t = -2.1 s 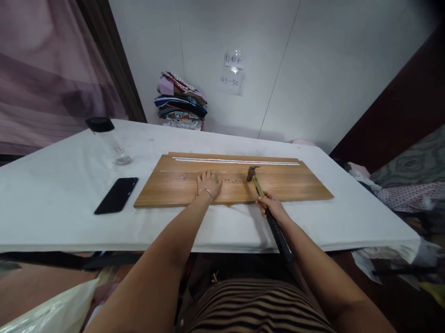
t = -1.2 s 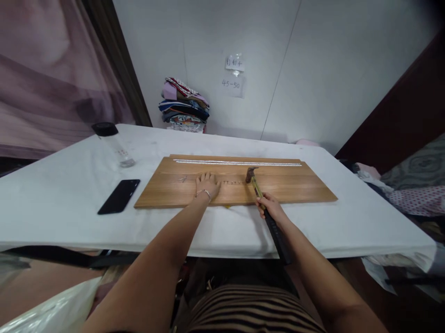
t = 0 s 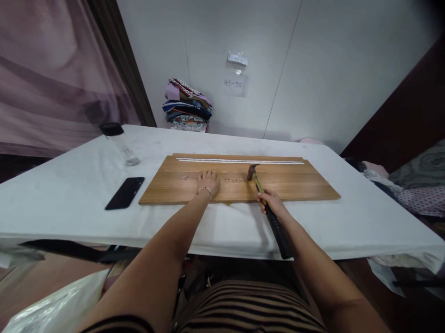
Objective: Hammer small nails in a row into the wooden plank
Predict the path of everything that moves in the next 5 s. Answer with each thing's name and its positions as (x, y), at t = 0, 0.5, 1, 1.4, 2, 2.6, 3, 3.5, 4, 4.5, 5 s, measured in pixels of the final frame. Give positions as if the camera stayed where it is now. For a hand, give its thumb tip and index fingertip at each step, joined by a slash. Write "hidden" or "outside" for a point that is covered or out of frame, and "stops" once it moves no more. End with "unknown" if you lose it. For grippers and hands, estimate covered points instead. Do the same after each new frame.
claw hammer with black grip: (266, 205) (267, 206) (267, 205) (266, 205) (267, 206) (266, 205) (264, 206) (262, 206) (257, 203) (225, 201) (231, 202)
left hand: (217, 178)/(216, 176) (217, 178)/(217, 176) (217, 178)/(217, 176) (217, 178)/(217, 177) (217, 178)/(217, 177) (217, 178)/(216, 177) (217, 178)/(216, 177) (217, 178)/(217, 177) (232, 175)/(233, 181) (241, 176)/(238, 181) (245, 176)/(246, 183)
right hand: (256, 195)/(260, 195) (258, 195)/(262, 195) (256, 195)/(261, 196) (256, 195)/(260, 195) (257, 195)/(261, 194) (256, 194)/(260, 195) (254, 194)/(257, 194) (252, 195)/(256, 194) (249, 191)/(252, 191) (252, 194)/(249, 193) (282, 179)/(284, 177)

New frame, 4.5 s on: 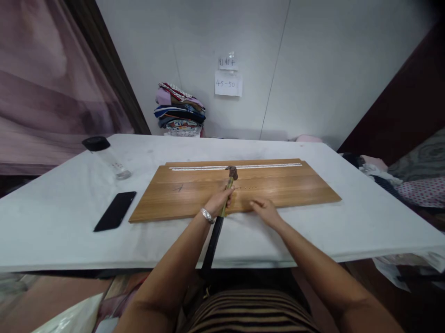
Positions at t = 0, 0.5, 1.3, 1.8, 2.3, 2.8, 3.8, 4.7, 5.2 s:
claw hammer with black grip: (221, 213) (227, 214) (229, 211) stops
left hand: (237, 186)/(234, 190) (241, 184)/(242, 192) (244, 183)/(244, 192) stops
right hand: (249, 202)/(246, 202) (280, 182)/(282, 179) stops

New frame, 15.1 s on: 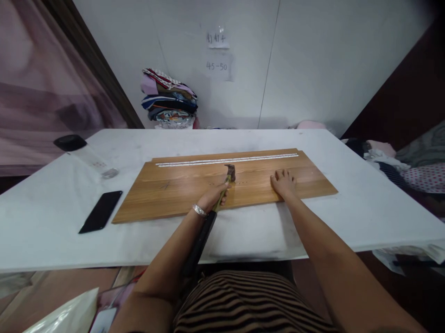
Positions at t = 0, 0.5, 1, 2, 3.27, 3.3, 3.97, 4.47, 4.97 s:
claw hammer with black grip: (215, 210) (213, 211) (213, 213) (214, 212) (227, 203) (229, 202) (253, 203) (254, 208) (249, 215)
left hand: (232, 181)/(231, 188) (230, 181)/(229, 188) (230, 182)/(228, 189) (230, 182)/(229, 188) (237, 176)/(238, 181) (237, 175)/(238, 180) (250, 180)/(249, 184) (204, 180)/(206, 177) (206, 182)/(202, 177)

